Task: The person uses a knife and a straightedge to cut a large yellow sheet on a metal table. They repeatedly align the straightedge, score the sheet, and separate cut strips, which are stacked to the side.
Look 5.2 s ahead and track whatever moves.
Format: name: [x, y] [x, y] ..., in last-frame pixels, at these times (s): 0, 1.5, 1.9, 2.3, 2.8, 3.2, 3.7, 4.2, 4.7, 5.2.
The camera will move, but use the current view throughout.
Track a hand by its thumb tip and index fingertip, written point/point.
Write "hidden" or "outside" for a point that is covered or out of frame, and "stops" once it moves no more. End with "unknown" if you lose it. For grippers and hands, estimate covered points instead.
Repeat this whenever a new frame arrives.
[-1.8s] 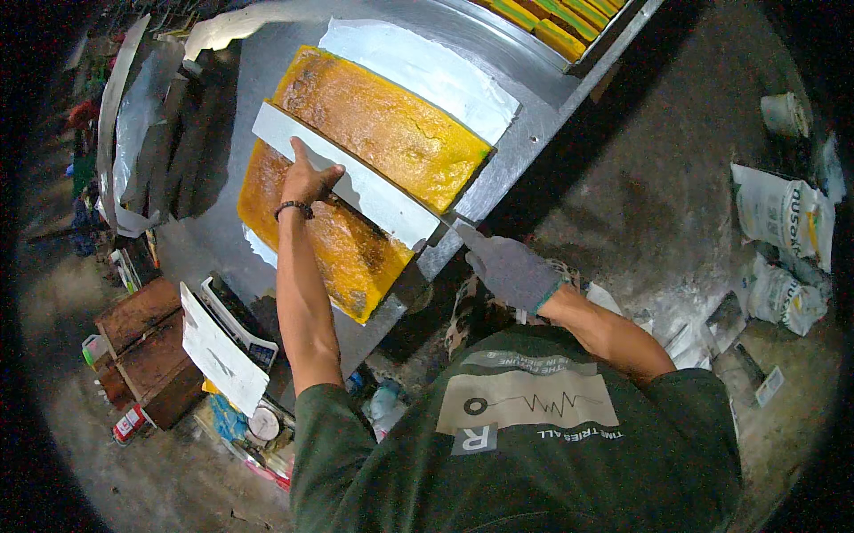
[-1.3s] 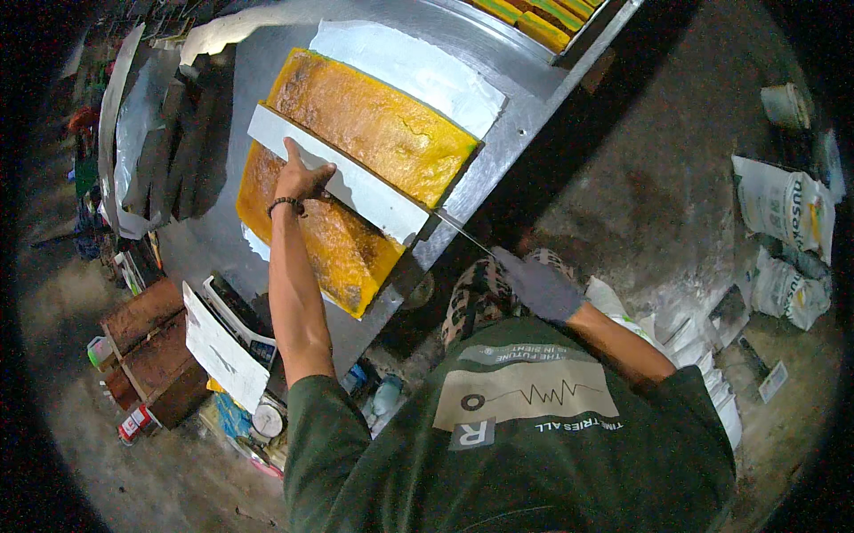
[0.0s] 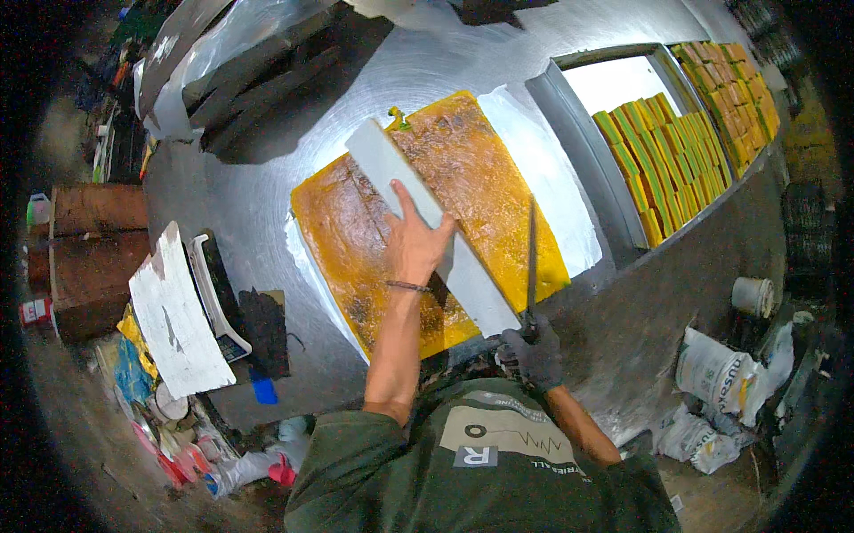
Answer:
long knife: [531, 277] [572, 265] [570, 261] stops
white straightedge board: [430, 229] [486, 203] stops
left hand: [451, 216]/[393, 179] [396, 116]/[398, 111] [399, 121]/[405, 118] [398, 119]/[396, 115] [400, 127]/[402, 115] [400, 127]/[403, 115] [390, 108]/[390, 102] [405, 131]/[404, 127] [412, 130]/[402, 128] [453, 147]/[421, 123]
right hand: [510, 334]/[520, 328] [542, 323]/[548, 315] [541, 322]/[545, 314] [540, 320]/[544, 313] stops

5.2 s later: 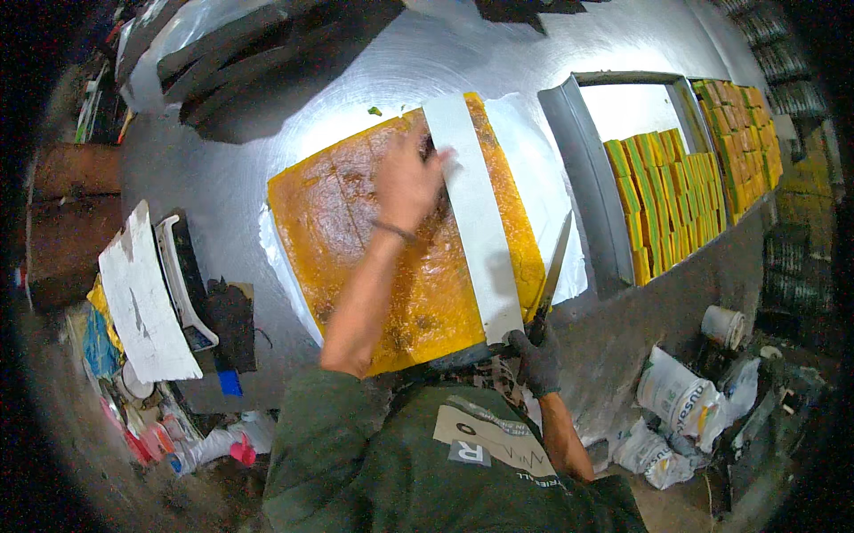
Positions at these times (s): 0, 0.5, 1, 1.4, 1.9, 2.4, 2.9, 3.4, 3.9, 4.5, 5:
long knife: [551, 281] [551, 267] [548, 267] [553, 267] [556, 271] [554, 264] [470, 151] [460, 145] [460, 147] [463, 163] [469, 175]
white straightedge board: [478, 216] [474, 210] [471, 216] [474, 213] [476, 215] [475, 220] [454, 228] stops
left hand: [451, 154]/[420, 121] [497, 202]/[453, 145] [490, 201]/[443, 152] [493, 197]/[445, 151] [496, 202]/[448, 143] [479, 219]/[447, 146] [456, 227]/[431, 152] [442, 221]/[433, 154] [437, 220]/[433, 155] [423, 219]/[426, 155] [425, 230]/[417, 152]
right hand: [515, 334]/[519, 327] [515, 326]/[523, 319] [517, 324]/[521, 315] [523, 325]/[529, 316] [525, 327]/[529, 318] [536, 316]/[544, 312] [479, 200]/[483, 177] [466, 193]/[471, 169] [465, 183]/[468, 170] [471, 212]/[473, 194] [480, 231]/[481, 218]

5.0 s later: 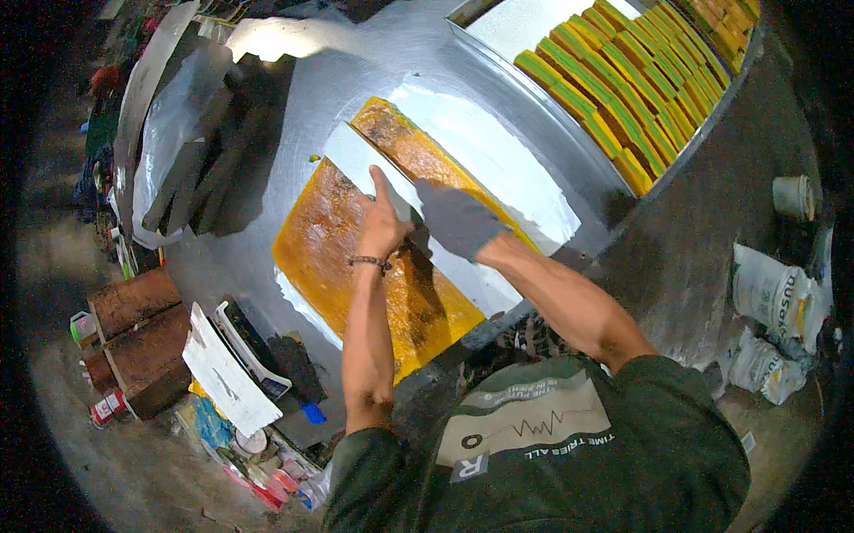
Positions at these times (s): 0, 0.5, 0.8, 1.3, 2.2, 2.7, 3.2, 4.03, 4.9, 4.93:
long knife: [400, 172] [428, 198] [439, 211] [498, 273] [514, 289] [535, 314] [581, 345] [495, 169] [371, 351] [364, 357]
white straightedge board: [420, 220] [420, 220] [420, 220] [420, 220] [420, 220] [420, 220] [420, 220] [420, 220] [394, 281] [387, 284]
large yellow layered sheet: [394, 235] [394, 235] [394, 235] [394, 235] [394, 235] [394, 235] [394, 235] [397, 239] [369, 255] [365, 256]
white paper liner: [419, 216] [419, 216] [419, 216] [419, 216] [419, 216] [419, 216] [419, 216] [417, 220] [392, 269] [388, 272]
left hand: [411, 230]/[367, 169] [417, 230]/[364, 169] [415, 228]/[362, 165] [410, 225]/[360, 166] [402, 220]/[357, 163] [402, 219]/[355, 165] [407, 214]/[358, 169] [331, 292]/[310, 287] [292, 190]/[275, 169] [292, 184]/[274, 163]
right hand: [436, 216]/[434, 202] [460, 245]/[454, 221] [470, 259]/[466, 235] [517, 302]/[510, 276] [548, 341]/[539, 306] [558, 346]/[548, 315] [605, 376]/[601, 352] [523, 242]/[512, 205] [396, 399]/[396, 377] [389, 404]/[386, 381]

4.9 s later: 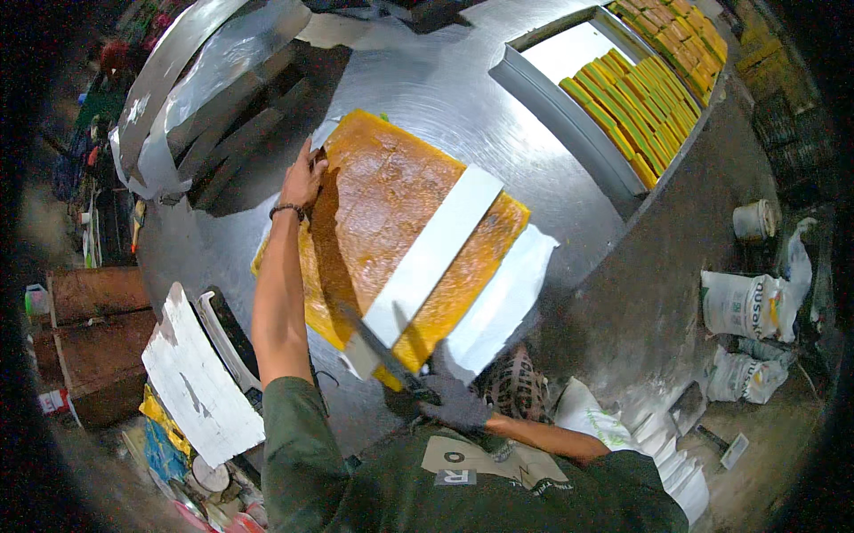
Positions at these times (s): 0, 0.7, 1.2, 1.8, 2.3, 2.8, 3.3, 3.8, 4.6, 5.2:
long knife: [384, 356] [566, 179] [570, 166] stops
white straightedge board: [424, 268] [422, 251] [422, 251] [410, 261] [414, 270] [423, 271] [426, 268] [424, 271] [422, 273] [420, 277]
large yellow layered sheet: [394, 245] [378, 232] stops
white paper liner: [412, 266] [394, 250] stops
small green and yellow scrap: [383, 116] [441, 140] [482, 161] [481, 186] hidden hidden hidden hidden hidden hidden
left hand: [325, 162]/[308, 138] [375, 115]/[362, 113] [481, 158]/[475, 154] [461, 242]/[446, 181] [464, 248]/[443, 184] [472, 247]/[452, 186] [479, 247]/[457, 185] [479, 250]/[458, 186] [477, 255]/[457, 190] [478, 258]/[455, 196]
right hand: [416, 410]/[410, 384] [581, 213]/[582, 192] [529, 171]/[521, 155] [497, 184]/[490, 181] [464, 180]/[463, 176] [464, 167]/[459, 168] [464, 184]/[462, 182] [477, 186]/[467, 186] [468, 184]/[470, 187] [456, 186]/[461, 184]

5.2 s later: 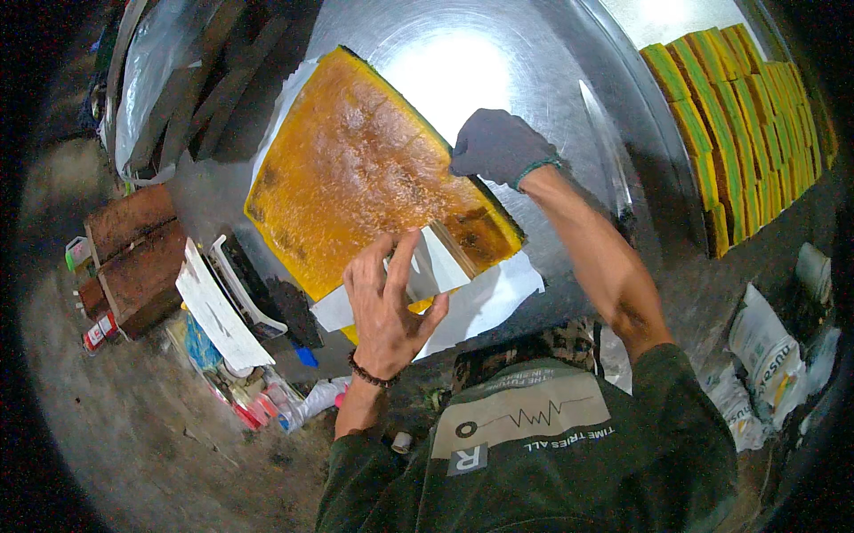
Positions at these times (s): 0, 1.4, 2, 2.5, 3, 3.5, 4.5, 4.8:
long knife: [615, 173] [524, 234] [528, 235] [528, 234] [546, 228] [554, 221] [553, 216] [554, 205]
white straightedge board: [392, 278] [402, 252] stops
left hand: [441, 295]/[415, 233] [441, 244]/[432, 173] stops
right hand: [458, 167]/[470, 158] [548, 284]/[544, 241] [557, 297]/[547, 254] [569, 300]/[558, 257] [593, 291]/[571, 241] [602, 283]/[580, 233] [597, 283]/[582, 232] [597, 272]/[576, 213]

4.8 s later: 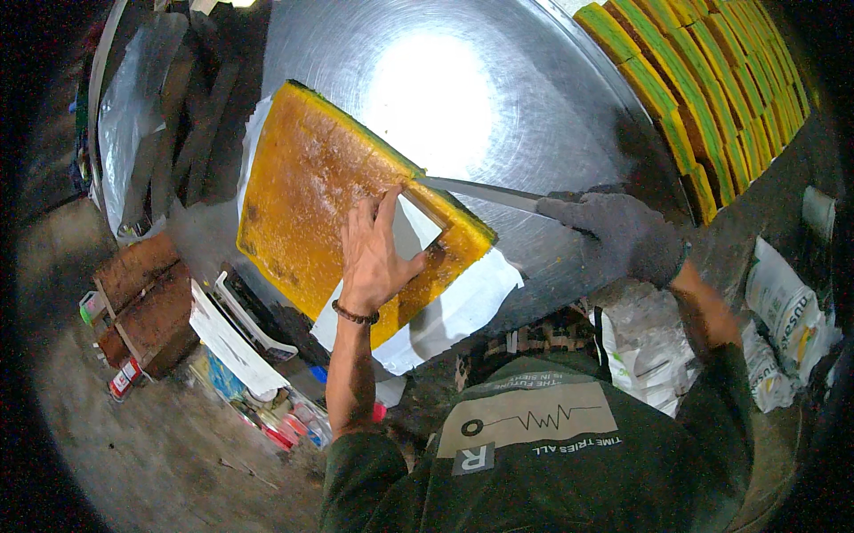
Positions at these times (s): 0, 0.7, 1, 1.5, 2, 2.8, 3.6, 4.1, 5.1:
long knife: [514, 199] [506, 228] [516, 216] [502, 233] [496, 228] [483, 202] [511, 213] [475, 238] [552, 220]
white straightedge board: [376, 265] [377, 267] [377, 268] [377, 269] [375, 270] [367, 241] stops
left hand: [417, 252]/[396, 185] [417, 254]/[395, 187] [415, 254]/[393, 188] [413, 253]/[393, 186] [410, 254]/[385, 189] [394, 224]/[365, 166] [396, 234]/[368, 170] [397, 231]/[367, 167] [393, 234]/[357, 173]
right hand: [574, 258]/[541, 201] [552, 283]/[531, 240] [556, 279]/[539, 231] [540, 278]/[524, 233] [530, 278]/[516, 234] [518, 260]/[511, 218] [531, 273]/[529, 231] [523, 286]/[507, 252] [565, 265]/[560, 220]

